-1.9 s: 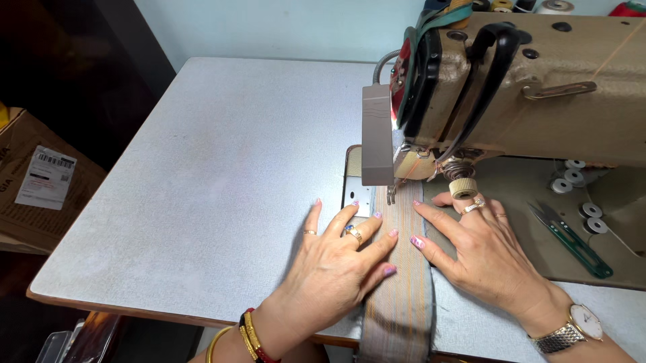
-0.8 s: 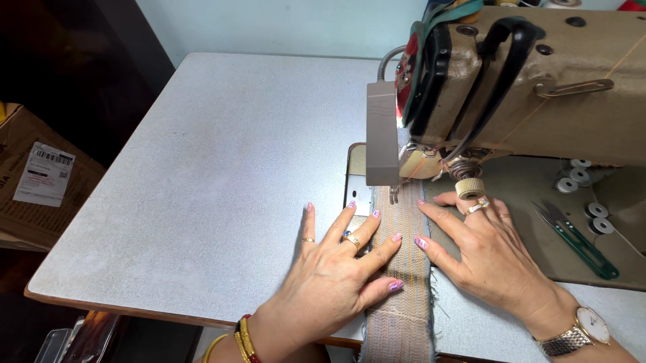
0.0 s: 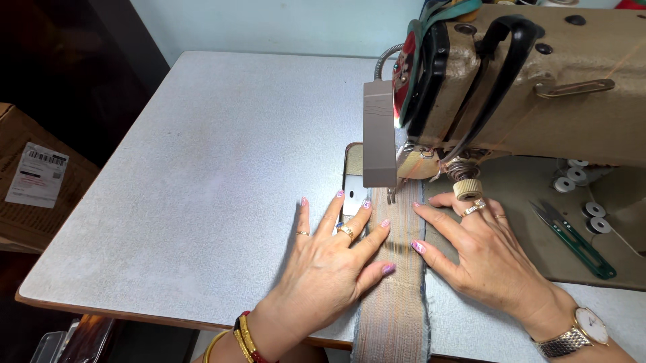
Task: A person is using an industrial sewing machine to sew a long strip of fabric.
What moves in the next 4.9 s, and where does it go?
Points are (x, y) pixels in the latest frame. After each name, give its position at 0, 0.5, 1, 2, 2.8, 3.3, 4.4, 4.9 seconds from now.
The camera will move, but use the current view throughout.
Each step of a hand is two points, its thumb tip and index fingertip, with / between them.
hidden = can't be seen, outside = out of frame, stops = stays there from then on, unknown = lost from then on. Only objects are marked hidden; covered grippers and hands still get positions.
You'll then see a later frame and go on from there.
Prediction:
long striped fabric strip: (399, 258) (399, 247) (400, 235) (398, 215) (396, 210) (396, 208) (388, 194) (386, 192)
left hand: (391, 270)/(387, 226) (387, 258)/(386, 230) (396, 273)/(386, 227) (409, 295)/(394, 241) (413, 307)/(398, 246) (399, 284)/(390, 233) (404, 290)/(402, 259) (391, 285)/(389, 243)
right hand: (422, 248)/(417, 209) (422, 248)/(417, 209) (422, 243)/(415, 209) (423, 244)/(414, 208) (423, 242)/(415, 208) (421, 245)/(416, 209) (426, 245)/(417, 212) (423, 243)/(415, 223)

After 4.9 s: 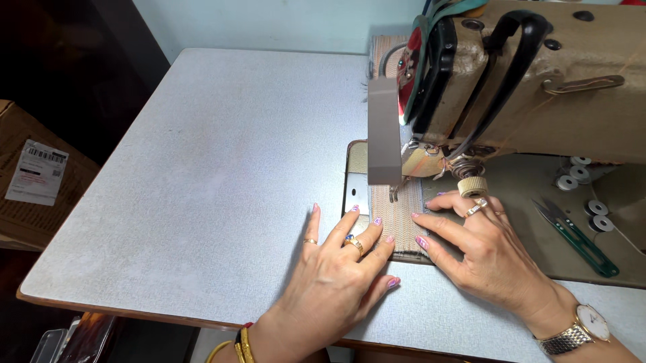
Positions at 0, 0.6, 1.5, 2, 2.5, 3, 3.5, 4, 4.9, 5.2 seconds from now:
long striped fabric strip: (389, 190) (390, 191) (348, 84) (224, 172) (368, 288) (385, 285) (389, 278) stops
left hand: (394, 283)/(392, 241) (369, 189)/(376, 169) (360, 132)/(372, 120) (324, 186)/(293, 178) (363, 328)/(323, 296) (385, 323)/(361, 292) (383, 302)/(381, 262) (393, 300)/(385, 247) (391, 264)/(380, 217) (396, 269)/(381, 210)
right hand: (426, 241)/(417, 221) (424, 239)/(414, 220) (428, 233)/(420, 207) (427, 234)/(420, 212) (431, 233)/(421, 211) stops

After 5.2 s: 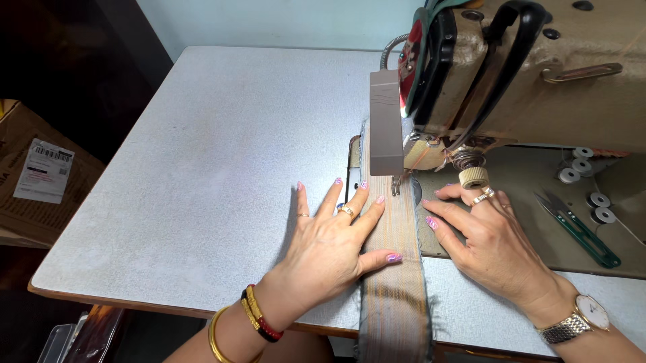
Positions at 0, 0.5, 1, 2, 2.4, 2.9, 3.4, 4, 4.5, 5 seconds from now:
long striped fabric strip: (392, 268) (393, 254) (393, 232) (393, 213) (392, 203) (391, 206) (393, 202) (388, 193) (388, 185) (387, 183)
left hand: (397, 259)/(382, 202) (394, 242)/(379, 185) (393, 217)/(386, 165) (392, 236)/(384, 192) (389, 217)/(390, 176) (387, 249)/(378, 201) (388, 260)/(382, 205) (392, 276)/(363, 218) (388, 259)/(370, 216) (387, 238)/(365, 217)
right hand: (436, 222)/(426, 203) (436, 223)/(426, 206) (419, 246)/(411, 217) (421, 243)/(411, 212) (415, 251)/(409, 213) (422, 244)/(412, 211) (417, 250)/(412, 219) (413, 261)/(409, 225) (410, 269)/(410, 227) (413, 264)/(409, 235)

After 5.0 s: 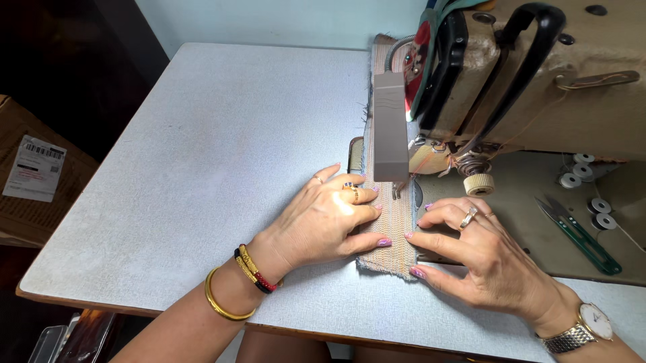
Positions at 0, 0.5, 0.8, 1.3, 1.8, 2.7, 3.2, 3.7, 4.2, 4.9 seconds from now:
long striped fabric strip: (389, 188) (389, 187) (388, 186) (372, 133) (372, 129) (362, 108) (333, 102) (318, 107) (224, 182) (406, 285)
left hand: (388, 244)/(366, 222) (381, 240)/(377, 193) (381, 223)/(378, 182) (380, 198)/(379, 161) (385, 152)/(384, 119) (374, 142)/(358, 122) (359, 151)/(345, 134) (354, 163)/(339, 140) (331, 213)/(306, 199) (378, 335)/(389, 262)
right hand: (415, 271)/(411, 240) (414, 271)/(409, 245) (413, 262)/(406, 235) (416, 246)/(406, 217) (420, 241)/(411, 210) (340, 338)/(354, 347) unknown

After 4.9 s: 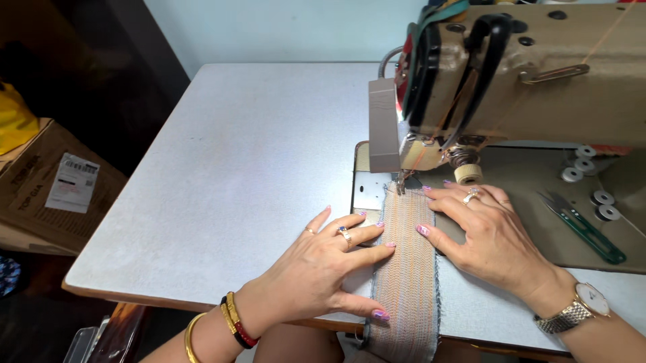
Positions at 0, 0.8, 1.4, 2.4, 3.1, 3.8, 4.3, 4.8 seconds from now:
long striped fabric strip: (408, 274) (411, 268) (410, 264) (406, 251) (404, 252) (408, 254) (404, 249) (405, 238)
left hand: (380, 317)/(390, 252) (400, 311)/(395, 223) (402, 298)/(390, 218) (397, 258)/(388, 189) (399, 235)/(401, 167) (398, 251)/(399, 158) (396, 232)/(394, 157) (397, 217)/(388, 157)
right hand: (426, 230)/(426, 207) (426, 230)/(424, 204) (428, 229)/(427, 204) (423, 245)/(422, 195) (424, 243)/(422, 199) (424, 244)/(422, 198) (423, 245)/(421, 198) (425, 238)/(422, 196)

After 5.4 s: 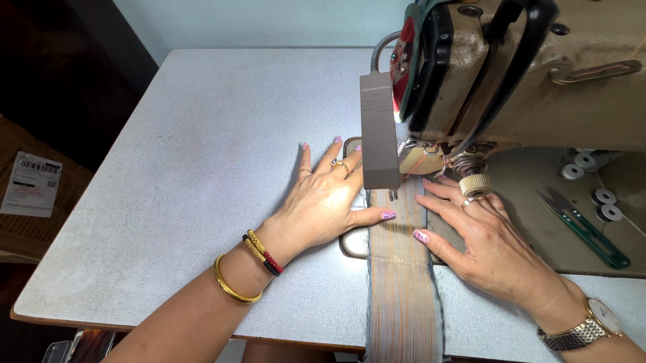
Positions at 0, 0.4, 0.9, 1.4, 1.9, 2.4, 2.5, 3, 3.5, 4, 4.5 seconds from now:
long striped fabric strip: (400, 236) (401, 222) (399, 216) (399, 212) (400, 208) (400, 207) (400, 207) (400, 200) (400, 196) stops
left hand: (389, 217)/(380, 156) (394, 246)/(396, 177) (391, 237)/(390, 186) (393, 250)/(391, 189) (399, 261)/(387, 195) (399, 257)/(387, 192) (400, 256)/(385, 192) (399, 240)/(394, 181) (395, 224)/(382, 197) (406, 259)/(377, 202) (403, 268)/(376, 201)
right hand: (425, 238)/(417, 199) (422, 244)/(416, 201) (419, 252)/(414, 203) (420, 248)/(415, 202) (420, 249)/(416, 202) (422, 239)/(417, 200) (425, 235)/(418, 199) (429, 231)/(419, 199) (418, 251)/(416, 202) stops

